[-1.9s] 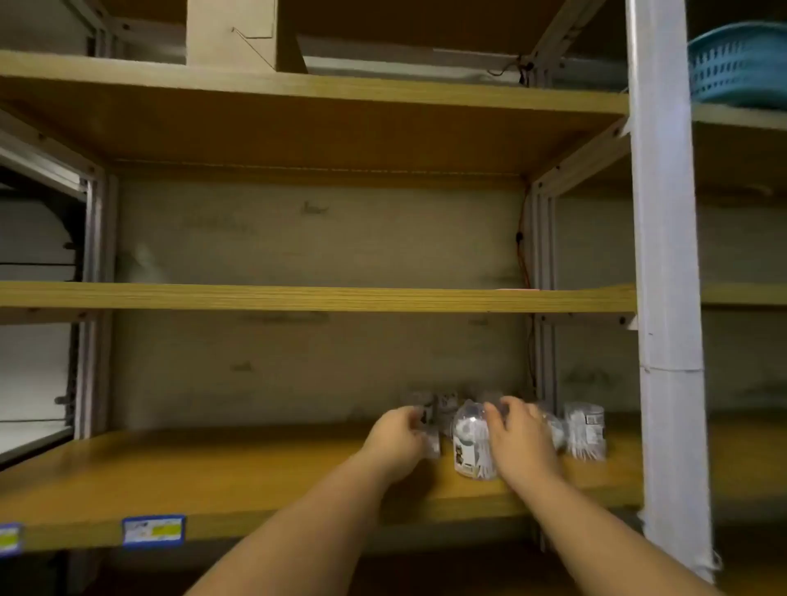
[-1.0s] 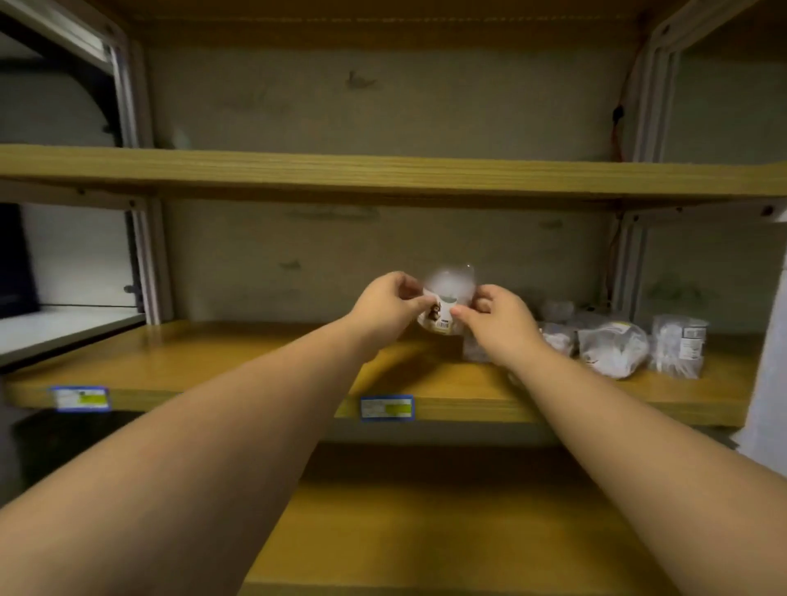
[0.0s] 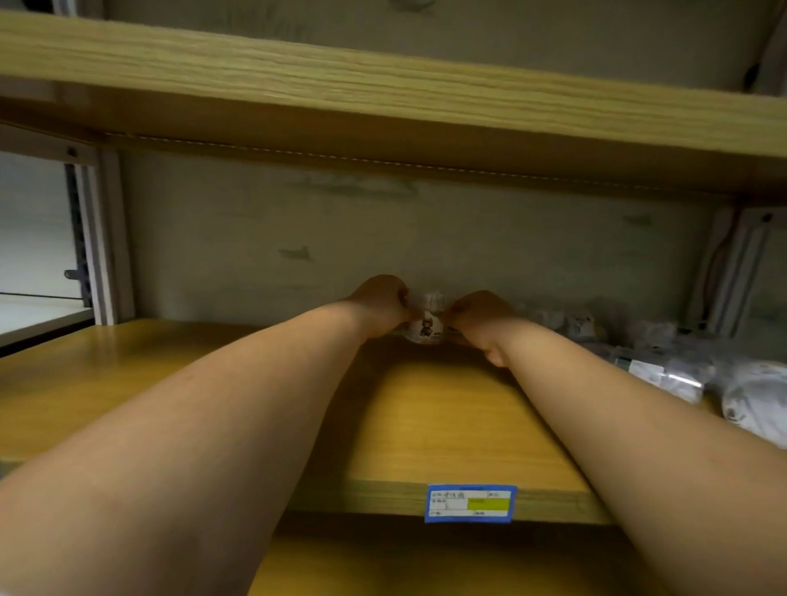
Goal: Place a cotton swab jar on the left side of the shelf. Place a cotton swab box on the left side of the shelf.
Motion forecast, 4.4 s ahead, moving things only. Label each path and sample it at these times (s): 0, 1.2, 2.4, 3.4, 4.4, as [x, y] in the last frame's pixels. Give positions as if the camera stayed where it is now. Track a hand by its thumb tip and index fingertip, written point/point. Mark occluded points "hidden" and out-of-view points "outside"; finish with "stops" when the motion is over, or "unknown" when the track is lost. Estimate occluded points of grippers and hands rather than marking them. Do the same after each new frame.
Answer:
flat clear cotton swab box: hidden [563, 384] [473, 297] [181, 264] [169, 309]
left hand: [419, 316]/[405, 317] [537, 351]/[547, 343] [444, 282]/[454, 273] [142, 253]/[155, 242] [134, 303]/[142, 283]
right hand: [436, 315]/[440, 328] [580, 389]/[583, 369] [517, 298]/[503, 288] [196, 266]/[201, 237] [198, 303]/[203, 310]

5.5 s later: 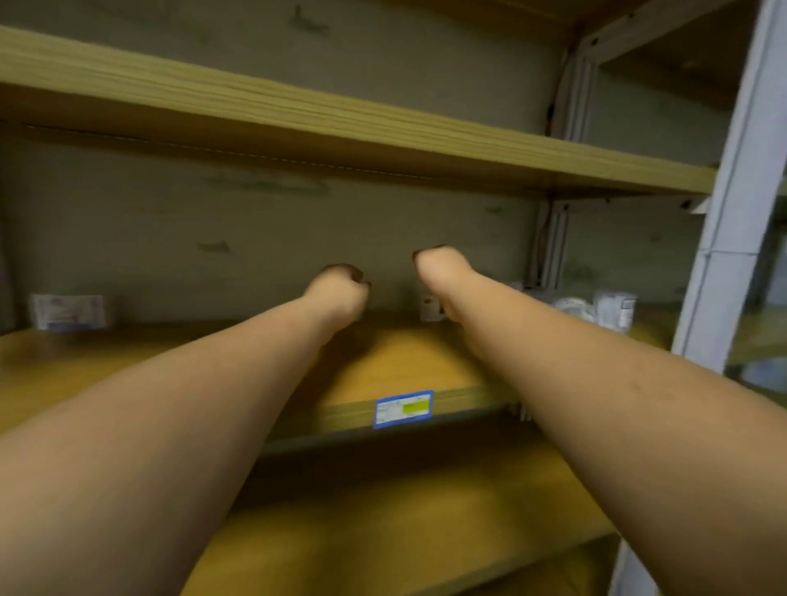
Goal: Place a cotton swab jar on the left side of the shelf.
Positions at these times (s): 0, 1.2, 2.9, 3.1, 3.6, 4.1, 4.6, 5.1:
cotton swab jar with black and green label: hidden [484, 279] [212, 303] stops
cotton swab jar with yellow and white label: [573, 310] [573, 310] [573, 310] [573, 310] [573, 310] [573, 310] [573, 310] [583, 327]
left hand: [366, 283]/[365, 284] [505, 287]/[475, 284] [187, 289]/[197, 299] [187, 299]/[199, 306] [215, 252]/[183, 235] [416, 290]/[398, 271] [572, 298]/[542, 291] [591, 297]/[559, 305]
right hand: [421, 258]/[418, 262] [507, 262]/[500, 276] [233, 297]/[228, 298] [233, 298]/[230, 307] [265, 295]/[266, 293] [443, 275]/[436, 277] [581, 272]/[568, 264] [590, 302]/[580, 304]

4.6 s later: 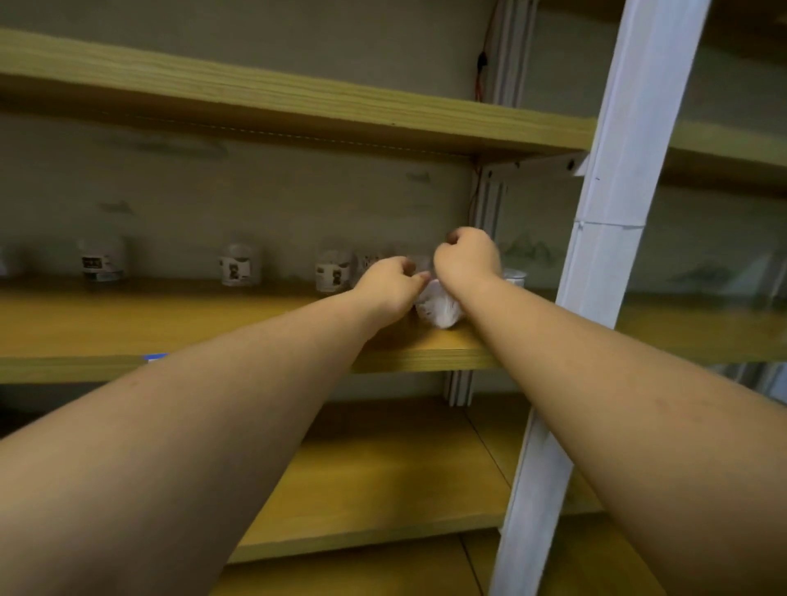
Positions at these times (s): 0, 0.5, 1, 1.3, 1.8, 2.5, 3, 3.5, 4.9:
cotton swab jar with yellow and white label: [439, 304] [446, 305] [432, 292] [423, 267] [317, 250] [164, 248] [214, 260] [224, 277] [224, 277]
cotton swab jar with black and green label: [514, 279] [514, 279] [514, 279] [514, 279] [514, 279] [514, 279] [514, 279] [514, 279] [495, 287]
left hand: [428, 272]/[414, 264] [454, 272]/[435, 280] [426, 277]/[423, 276] [424, 292]/[400, 264] [321, 261]/[305, 243] [145, 252]/[153, 241] [188, 261]/[193, 259] [196, 259]/[199, 268] [491, 292]/[471, 277]
right hand: [448, 244]/[447, 235] [464, 278]/[462, 281] [440, 279]/[442, 281] [437, 269]/[449, 256] [330, 251]/[350, 229] [174, 250]/[186, 235] [231, 261]/[234, 250] [244, 286]/[257, 278] [492, 305]/[506, 291]

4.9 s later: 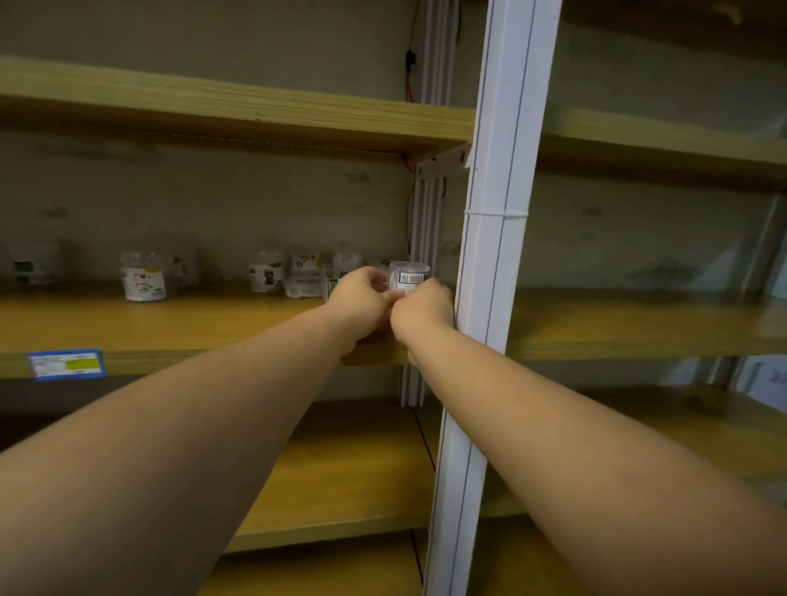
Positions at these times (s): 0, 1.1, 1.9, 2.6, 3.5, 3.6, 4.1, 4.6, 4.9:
cotton swab jar with black and green label: [409, 283] [157, 257] outside outside outside stops
cotton swab jar with black and green label: [363, 290] [363, 290] [363, 290] [363, 290] [363, 290] [363, 290] [356, 290] [349, 290] [343, 278]
left hand: [401, 288]/[387, 274] [125, 253]/[135, 243] outside outside outside [5, 238]/outside [234, 257]/[227, 226] [351, 294]/[338, 261] [342, 280]/[326, 259]
right hand: [405, 300]/[424, 286] [169, 260]/[182, 244] outside outside/[21, 270] [14, 259]/[56, 243] [54, 250]/[85, 237] [270, 239]/[278, 229] [366, 274]/[369, 273] [361, 274]/[362, 266]

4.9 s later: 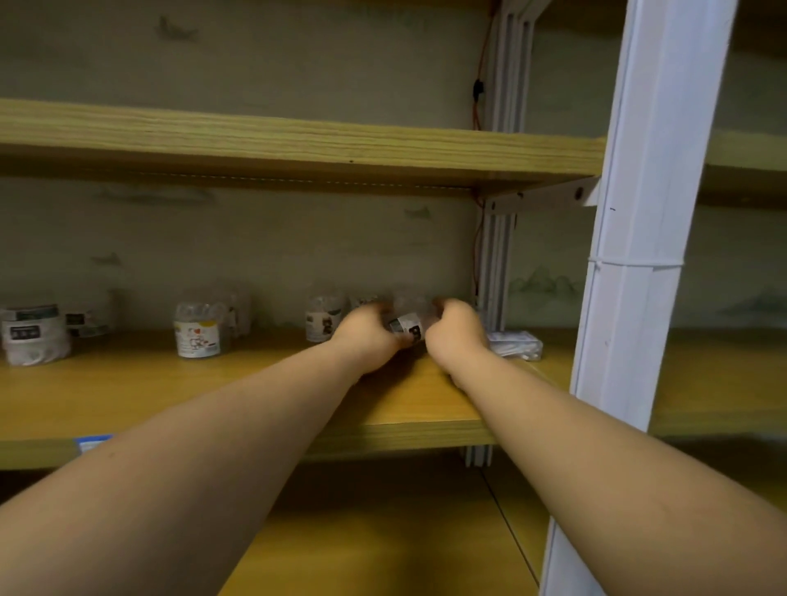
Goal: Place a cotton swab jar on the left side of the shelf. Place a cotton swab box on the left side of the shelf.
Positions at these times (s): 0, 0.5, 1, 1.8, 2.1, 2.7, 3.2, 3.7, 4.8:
cotton swab jar with black and green label: [409, 326] [363, 300] [209, 291] outside outside outside stops
flat clear cotton swab box: [374, 334] [374, 334] [374, 334] [374, 334] [374, 334] [374, 334] [374, 334] hidden [368, 317]
left hand: [414, 332]/[393, 305] [350, 304]/[353, 309] [182, 287]/[179, 286] outside outside outside [70, 305]/[93, 272] [286, 340]/[278, 321] [338, 317]/[333, 310]
right hand: [433, 323]/[432, 312] [380, 296]/[379, 286] [215, 287]/[228, 277] outside outside outside/[30, 325] [111, 319]/[128, 303] [324, 316]/[336, 307] [392, 321]/[395, 317]

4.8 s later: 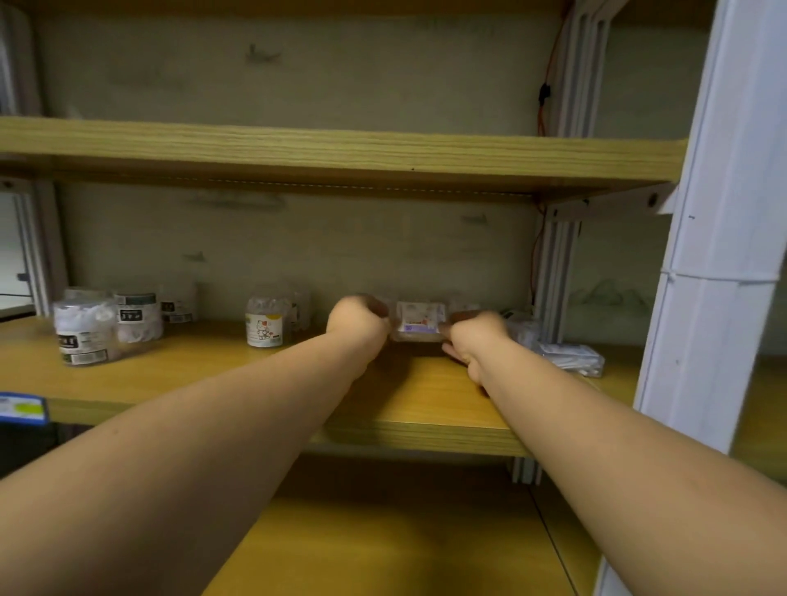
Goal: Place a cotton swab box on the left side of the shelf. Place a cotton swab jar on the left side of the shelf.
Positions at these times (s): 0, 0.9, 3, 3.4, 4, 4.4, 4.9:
flat clear cotton swab box: [419, 321] [236, 295] hidden [62, 306] [62, 306] hidden hidden
left hand: [391, 319]/[387, 312] [188, 289]/[182, 285] outside [48, 253]/[74, 223] [339, 312]/[340, 286] [362, 325]/[353, 317] [378, 326]/[368, 322]
right hand: [444, 326]/[446, 323] [251, 293]/[243, 286] outside [52, 250]/[102, 222] [379, 317]/[388, 300] [406, 328]/[404, 326] [407, 331]/[399, 331]

